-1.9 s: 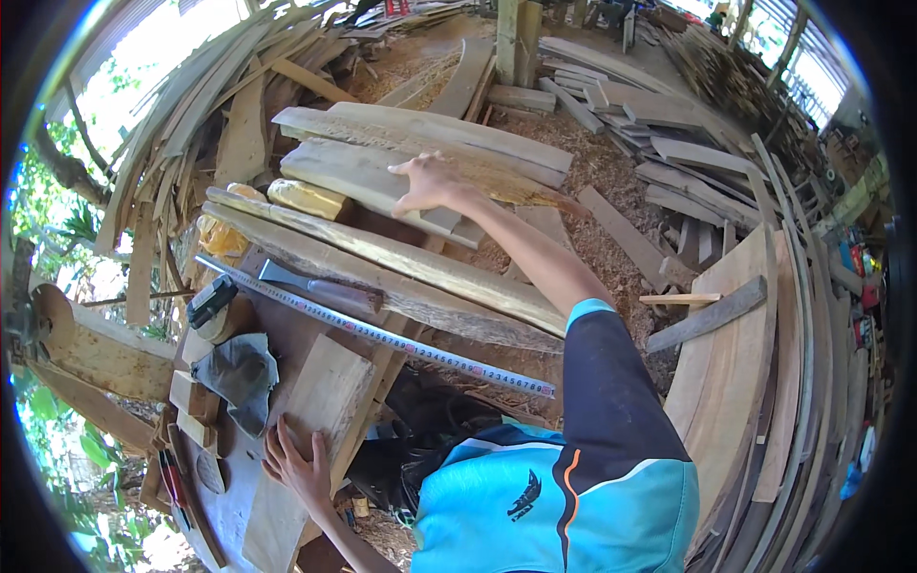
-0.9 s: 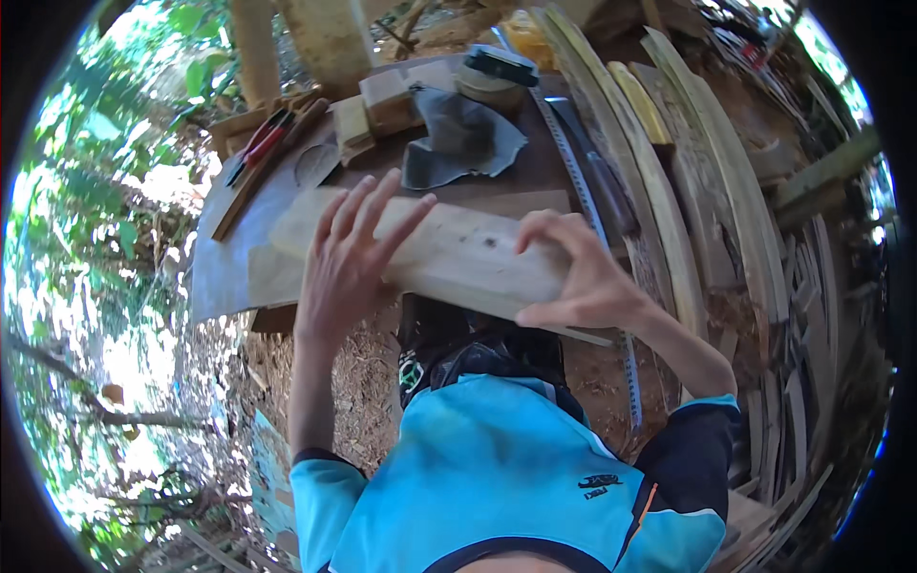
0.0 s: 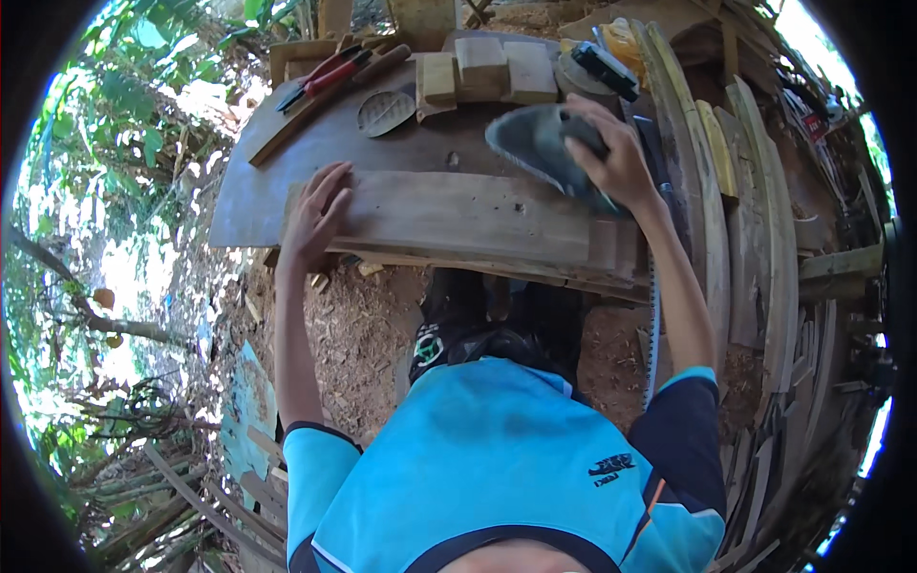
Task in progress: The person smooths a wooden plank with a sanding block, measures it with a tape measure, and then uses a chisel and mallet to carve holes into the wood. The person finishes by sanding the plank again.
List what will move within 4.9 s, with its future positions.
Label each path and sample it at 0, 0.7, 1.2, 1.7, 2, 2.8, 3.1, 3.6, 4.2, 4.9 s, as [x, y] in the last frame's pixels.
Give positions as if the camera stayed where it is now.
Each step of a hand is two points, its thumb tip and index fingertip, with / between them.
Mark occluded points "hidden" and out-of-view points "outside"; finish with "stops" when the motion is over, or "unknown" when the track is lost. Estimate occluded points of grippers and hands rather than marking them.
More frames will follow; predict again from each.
pale wooden plank with a hole: [458, 215] [385, 203] [337, 204] [441, 202] stops
grey sanding cloth: [545, 146] [496, 206] [419, 204] [419, 190] [464, 209] [635, 165] stops
wooden-handled chisel: [375, 67] [375, 67] [375, 67] [368, 79] [336, 107] [191, 261] [230, 244] [461, 47] [502, 68] [501, 68]
rectangular wooden mallet block: [529, 72] [529, 72] [529, 72] [529, 72] [529, 72] [534, 66] [535, 66] [603, 203] [598, 231] [599, 231]
left hand: [355, 192]/[355, 164] [291, 189]/[317, 162] [307, 164]/[328, 161] [323, 126]/[323, 118] [288, 162]/[289, 163] [214, 266]/[249, 216] [247, 252]/[265, 228] [452, 37]/[494, 76] [506, 47]/[535, 88] [517, 75]/[531, 69]
right hand: [562, 155]/[556, 126] [494, 215]/[506, 169] [436, 218]/[445, 175] [429, 218]/[442, 173] [481, 235]/[484, 190] [528, 111]/[524, 81] [528, 95]/[526, 95] [627, 235]/[634, 231] [616, 273]/[619, 263] [619, 271]/[619, 263]

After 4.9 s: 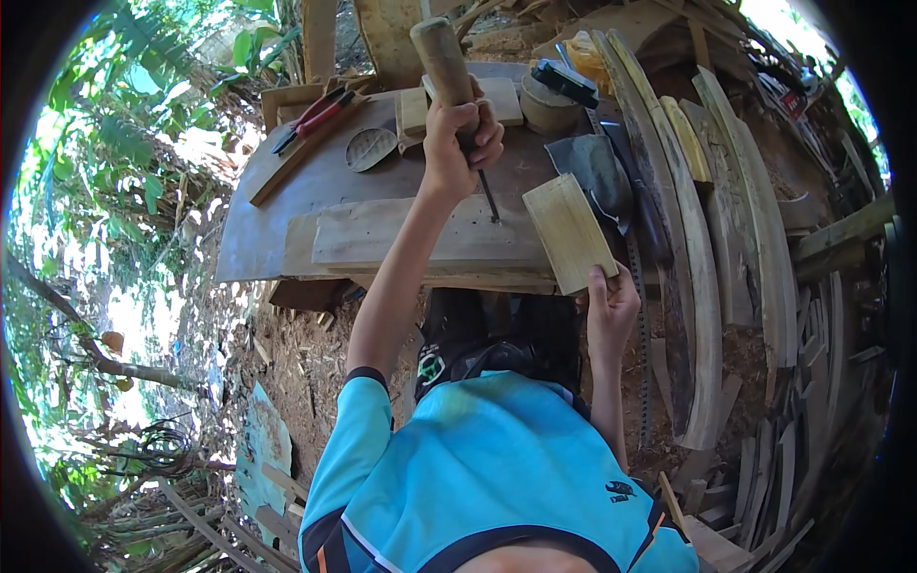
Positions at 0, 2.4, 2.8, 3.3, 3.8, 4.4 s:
wooden-handled chisel: [458, 97] [517, 106] [500, 78] [488, 90] [413, 99] [471, 109]
rectangular wooden mallet block: [570, 232] hidden [582, 135] [552, 178] stops
left hand: [468, 102]/[481, 94] [548, 119]/[535, 113] [523, 87]/[511, 81] [515, 93]/[499, 93] [430, 82]/[434, 86] [426, 81]/[492, 134]
right hand: [596, 268]/[597, 261] outside [606, 151]/[622, 163] [561, 197]/[588, 194] [558, 195]/[586, 191] [556, 193]/[582, 187]

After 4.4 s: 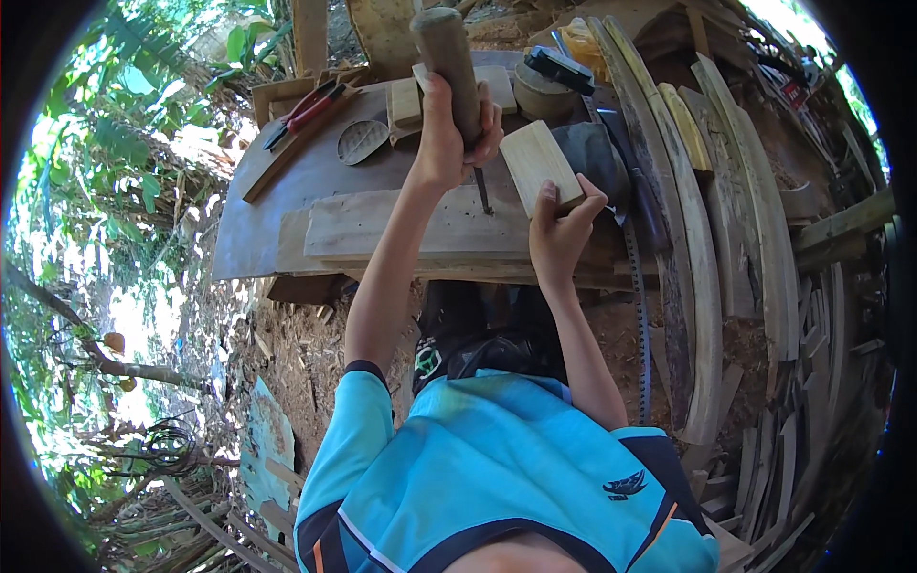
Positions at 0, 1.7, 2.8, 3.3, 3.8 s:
wooden-handled chisel: [460, 97] [479, 96] [460, 97] [451, 98] [444, 107]
rectangular wooden mallet block: [540, 168] hidden [644, 65] hidden hidden
left hand: [411, 70]/[483, 123] [454, 85]/[499, 137] [424, 83]/[483, 127] [409, 81]/[474, 126] [391, 99]/[466, 132]

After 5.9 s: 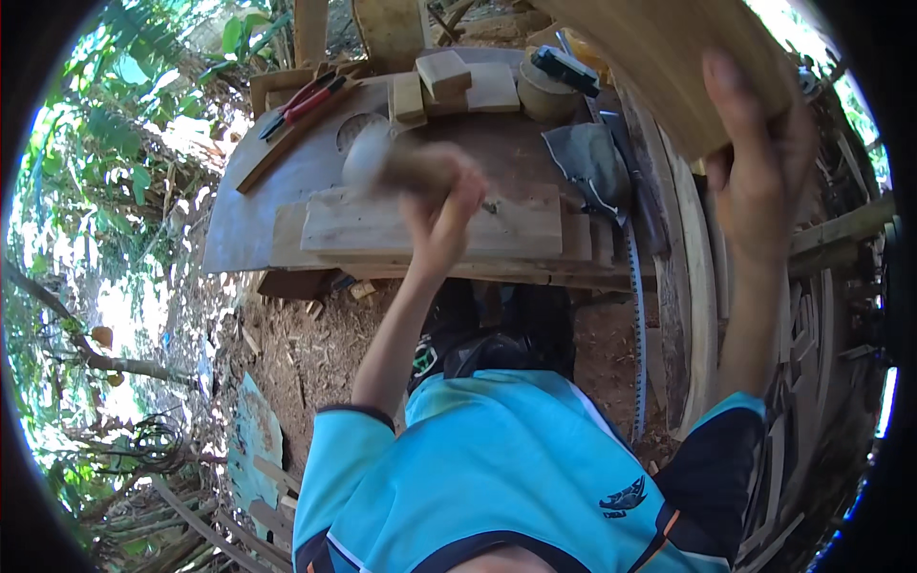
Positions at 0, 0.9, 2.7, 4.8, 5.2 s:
wooden-handled chisel: [415, 172] [429, 116] [543, 113] [557, 125] [545, 117]
rectangular wooden mallet block: [673, 60] [658, 206] hidden hidden [647, 42]
left hand: [473, 171]/[463, 166] [473, 119]/[455, 114] [559, 140]/[553, 116] [572, 153]/[557, 144] [572, 151]/[560, 138]
right hand: [714, 82]/[710, 38] [710, 223]/[698, 199] unknown

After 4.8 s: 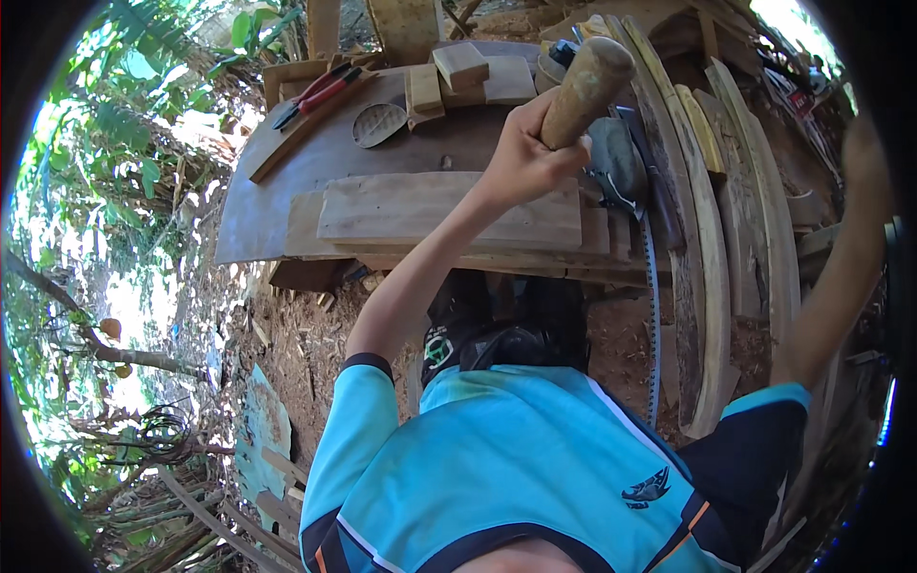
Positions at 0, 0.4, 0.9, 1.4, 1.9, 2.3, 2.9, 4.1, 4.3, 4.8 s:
wooden-handled chisel: [570, 115] [558, 106] [541, 78] [515, 84] [496, 93] [507, 91] [541, 99] [487, 271] [463, 328] [431, 182]
rectangular wooden mallet block: hidden [657, 33] [785, 199] [751, 174] [760, 154] [759, 143] [723, 142] [673, 159] [583, 158] [565, 166]
left hand: [585, 141]/[570, 133] [585, 140]/[572, 127] [572, 110]/[559, 99] [547, 117]/[535, 102] [536, 112]/[525, 120] [545, 109]/[530, 115] [566, 130]/[542, 125] [536, 245]/[520, 239] [505, 298]/[491, 297] [485, 170]/[462, 175]
right hand: [772, 59]/[764, 7] [753, 64]/[750, 22] [819, 249]/[804, 227] [783, 230]/[767, 215] [801, 210]/[786, 202] [809, 200]/[783, 187] [787, 168]/[780, 110] [701, 192]/[721, 142] [594, 180]/[608, 156] [577, 181]/[591, 158]

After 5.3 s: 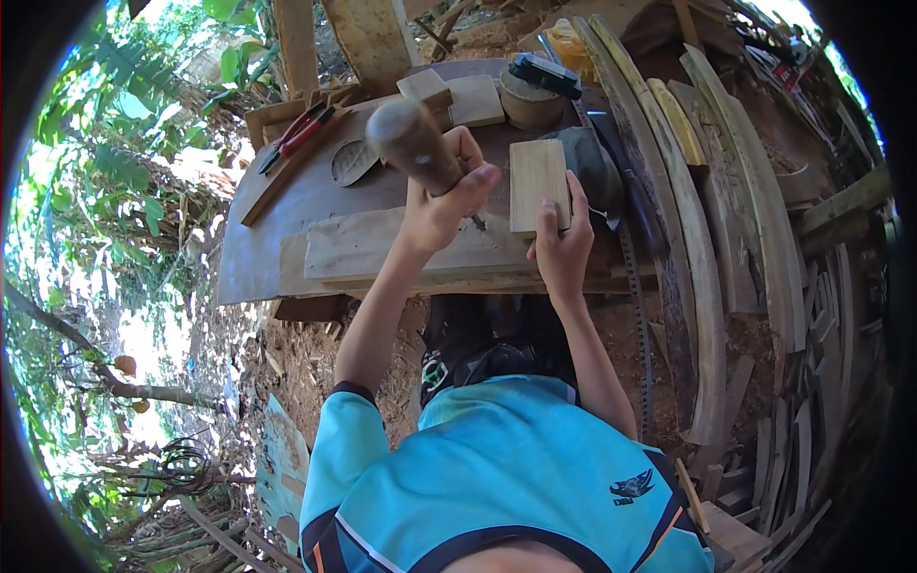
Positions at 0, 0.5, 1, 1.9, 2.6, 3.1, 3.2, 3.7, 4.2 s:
wooden-handled chisel: [431, 165] [457, 151] [453, 132] [447, 130] [450, 136] [544, 175] [526, 164] [498, 157] [436, 313]
rectangular wooden mallet block: [539, 185] [539, 185] [540, 185] [541, 185] [541, 186] [552, 217] [558, 196] [585, 72] [592, 112]
left hand: [490, 168]/[465, 174] [510, 156]/[481, 162] [503, 138]/[481, 147] [497, 139]/[476, 149] [504, 156]/[477, 160] [569, 212]/[545, 200] [553, 206]/[531, 194] [530, 193]/[513, 183] [490, 282]/[473, 279]
right hand: [549, 200]/[565, 175] [549, 202]/[563, 174] [552, 200]/[562, 174] [551, 200]/[565, 173] [551, 201]/[565, 174] [551, 202]/[564, 173] [566, 189]/[575, 158] [661, 92]/[641, 12] [647, 151]/[643, 81]

